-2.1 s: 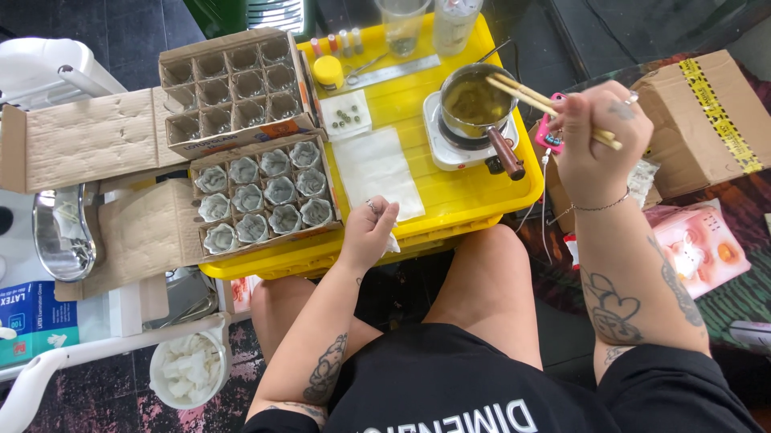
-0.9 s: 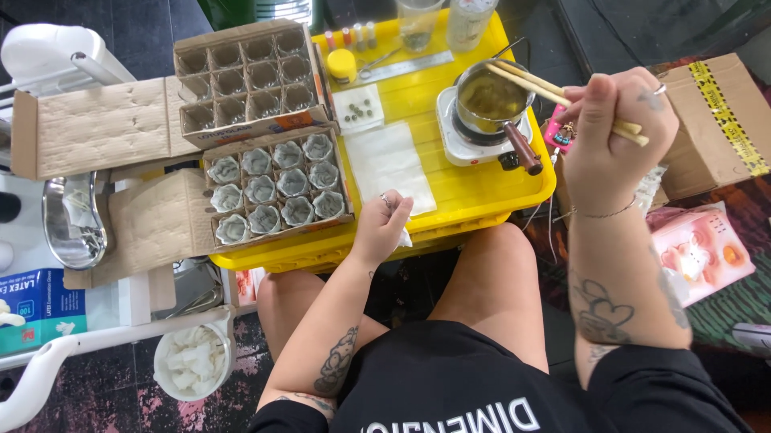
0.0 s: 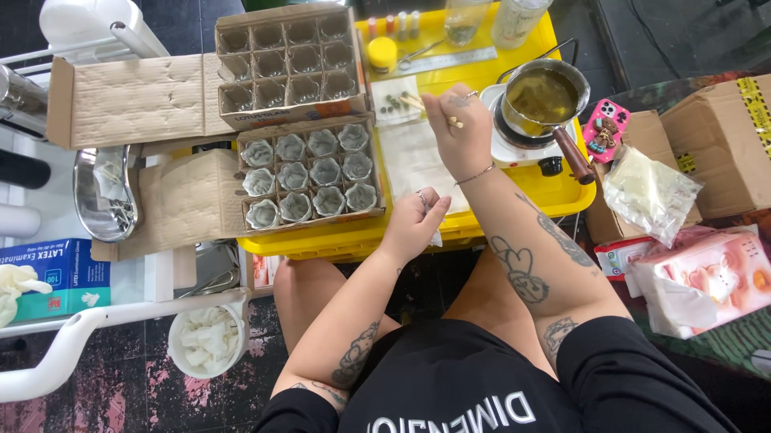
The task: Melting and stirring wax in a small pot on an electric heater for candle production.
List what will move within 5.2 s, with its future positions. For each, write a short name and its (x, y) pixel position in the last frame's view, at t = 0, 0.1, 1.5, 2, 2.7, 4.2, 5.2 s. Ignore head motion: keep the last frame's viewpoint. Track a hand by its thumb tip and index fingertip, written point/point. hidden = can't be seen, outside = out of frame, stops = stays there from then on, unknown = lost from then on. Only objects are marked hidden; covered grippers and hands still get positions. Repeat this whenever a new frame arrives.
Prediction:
pair of wooden chopsticks: (431, 111) (436, 111) (615, 120) (635, 113) (623, 121) (646, 113) (652, 124)
right hand: (426, 98)/(441, 118) (428, 97)/(444, 120) (617, 101)/(611, 117) (657, 91)/(642, 126) (632, 97)/(625, 125) (693, 99)/(661, 123) (701, 120)/(668, 143)

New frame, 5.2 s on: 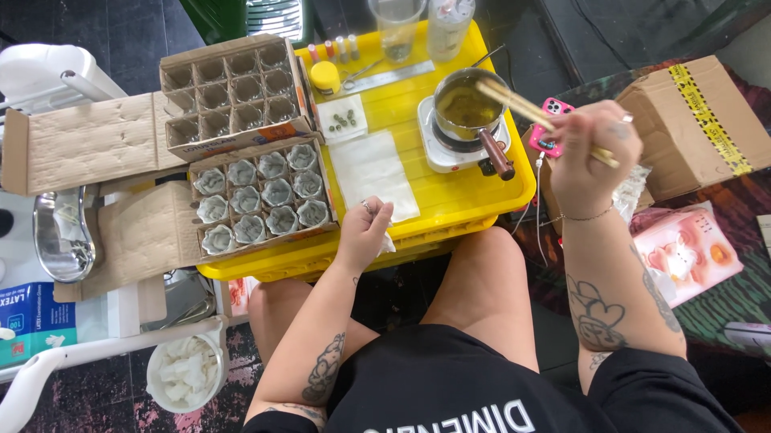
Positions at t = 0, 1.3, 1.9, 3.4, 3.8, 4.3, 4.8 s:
pair of wooden chopsticks: (548, 123) (530, 115) (348, 134) (521, 113) (519, 112) (542, 118) (551, 116)
right hand: (585, 116)/(567, 139) (559, 95)/(544, 131) (340, 123)/(354, 138) (514, 103)/(517, 111) (516, 98)/(515, 111) (549, 101)/(546, 127) (571, 97)/(569, 126)

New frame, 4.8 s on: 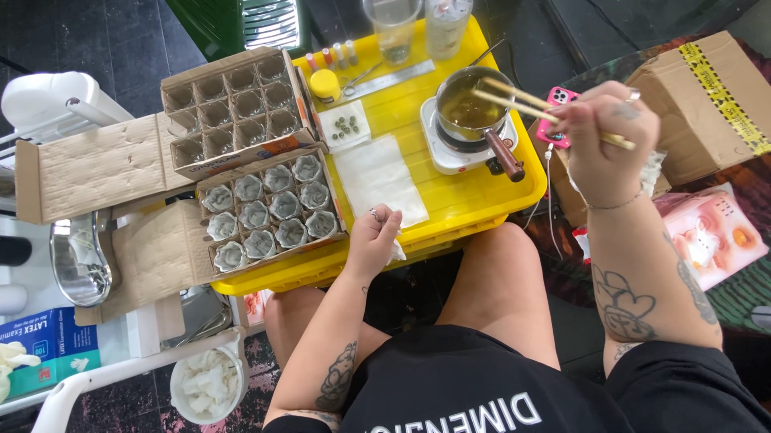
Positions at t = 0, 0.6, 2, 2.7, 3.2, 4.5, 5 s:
pair of wooden chopsticks: (553, 115) (533, 119) (532, 121) (549, 113) (550, 116) (466, 131) (364, 135)
right hand: (573, 96)/(572, 125) (544, 104)/(543, 125) (546, 104)/(539, 127) (572, 92)/(565, 132) (577, 92)/(567, 127) (481, 122)/(474, 133) (358, 124)/(372, 140)

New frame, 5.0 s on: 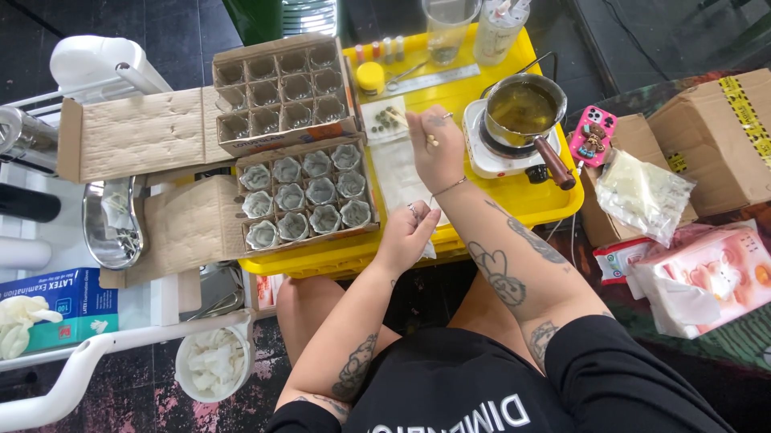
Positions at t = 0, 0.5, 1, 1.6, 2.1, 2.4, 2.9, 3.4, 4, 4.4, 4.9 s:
pair of wooden chopsticks: (412, 127) (493, 134) (617, 120) (592, 127) (597, 127) (594, 128) (590, 129) (599, 124) (609, 127) (617, 126) (611, 129)
right hand: (408, 115)/(419, 133) (511, 139)/(499, 142) (643, 91)/(627, 120) (594, 102)/(594, 129) (614, 99)/(603, 131) (596, 101)/(593, 131) (594, 103)/(589, 132) (625, 102)/(610, 133) (642, 115)/(618, 142) (649, 117)/(632, 135) (637, 118)/(620, 143)

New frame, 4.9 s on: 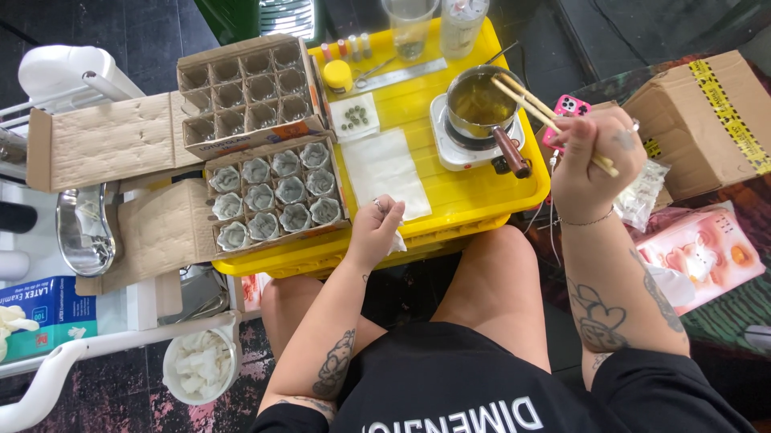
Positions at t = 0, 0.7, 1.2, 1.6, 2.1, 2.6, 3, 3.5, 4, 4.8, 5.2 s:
pair of wooden chopsticks: (555, 123) (554, 122) (552, 125) (534, 130) (377, 125) (387, 121) (594, 95) (565, 87) (565, 82) (557, 104) (584, 95)
right hand: (576, 111)/(566, 136) (576, 107)/(563, 131) (574, 110)/(563, 136) (566, 129)/(552, 134) (372, 112)/(388, 130) (385, 109)/(394, 121) (638, 56)/(611, 99) (562, 47)/(563, 84) (573, 48)/(567, 83) (570, 77)/(564, 106) (633, 77)/(610, 108)

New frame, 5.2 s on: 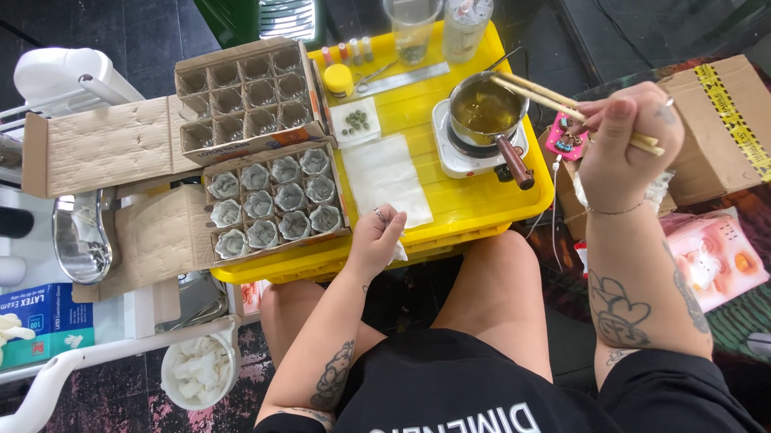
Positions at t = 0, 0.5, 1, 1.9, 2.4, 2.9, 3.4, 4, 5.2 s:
pair of wooden chopsticks: (576, 112) (569, 123) (573, 122) (555, 125) (554, 129) (562, 130) (561, 130) (451, 178) (576, 138)
right hand: (624, 97)/(601, 126) (620, 113)/(593, 131) (631, 103)/(598, 131) (585, 121)/(574, 138) (583, 123)/(567, 139) (599, 125)/(580, 147) (599, 125)/(582, 147) (485, 188)/(469, 187) (647, 115)/(609, 149)

